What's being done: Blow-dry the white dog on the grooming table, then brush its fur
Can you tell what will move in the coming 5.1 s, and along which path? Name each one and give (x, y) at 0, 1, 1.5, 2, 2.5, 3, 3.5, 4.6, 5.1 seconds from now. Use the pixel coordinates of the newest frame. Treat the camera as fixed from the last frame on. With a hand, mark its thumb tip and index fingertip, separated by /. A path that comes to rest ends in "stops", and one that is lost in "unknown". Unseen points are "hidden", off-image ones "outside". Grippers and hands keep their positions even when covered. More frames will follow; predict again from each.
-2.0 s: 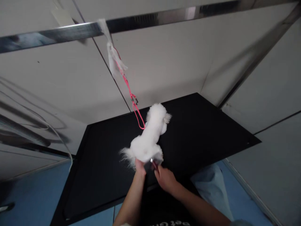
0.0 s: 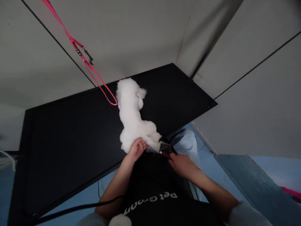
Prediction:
slicker brush with red handle: hidden (192, 150) (173, 148) (164, 152) (176, 149) (185, 152) (182, 151) (189, 155) (158, 151)
left hand: (142, 137)/(144, 139) (152, 135)/(158, 134) unknown

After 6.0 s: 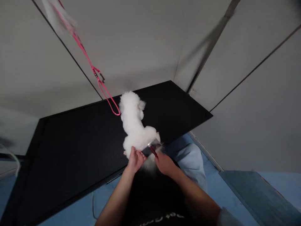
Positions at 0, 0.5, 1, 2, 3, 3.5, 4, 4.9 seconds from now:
slicker brush with red handle: (152, 148) (152, 169) (152, 147) (162, 154) (165, 157) (169, 157) (165, 156) (181, 160)
left hand: (133, 146)/(141, 150) (144, 146)/(146, 143) (145, 146)/(149, 142) unknown
right hand: (158, 161)/(158, 161) (157, 167)/(157, 173) (159, 156)/(158, 160) (175, 161)/(174, 163) (180, 162)/(175, 162) (179, 162)/(175, 164) (178, 160)/(175, 163) unknown

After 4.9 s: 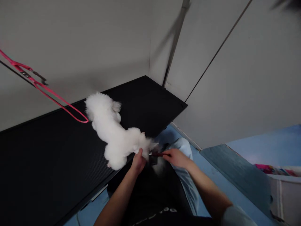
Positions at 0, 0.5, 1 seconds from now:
slicker brush with red handle: (165, 154) (173, 153) (182, 152)
left hand: (142, 148)/(147, 146) (146, 148)/(150, 144) (149, 147)/(153, 145)

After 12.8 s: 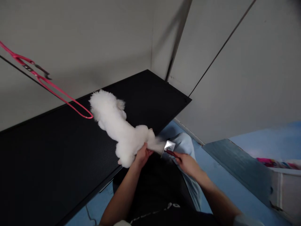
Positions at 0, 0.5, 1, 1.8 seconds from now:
slicker brush with red handle: (170, 151) (172, 151) (177, 153) (166, 150)
left hand: (147, 143)/(149, 138) (148, 142)/(151, 139) (151, 141)/(155, 139) (152, 142)/(157, 142)
right hand: (177, 158)/(171, 153) (180, 157)/(174, 154) (184, 157)/(180, 156) (175, 154)/(172, 154)

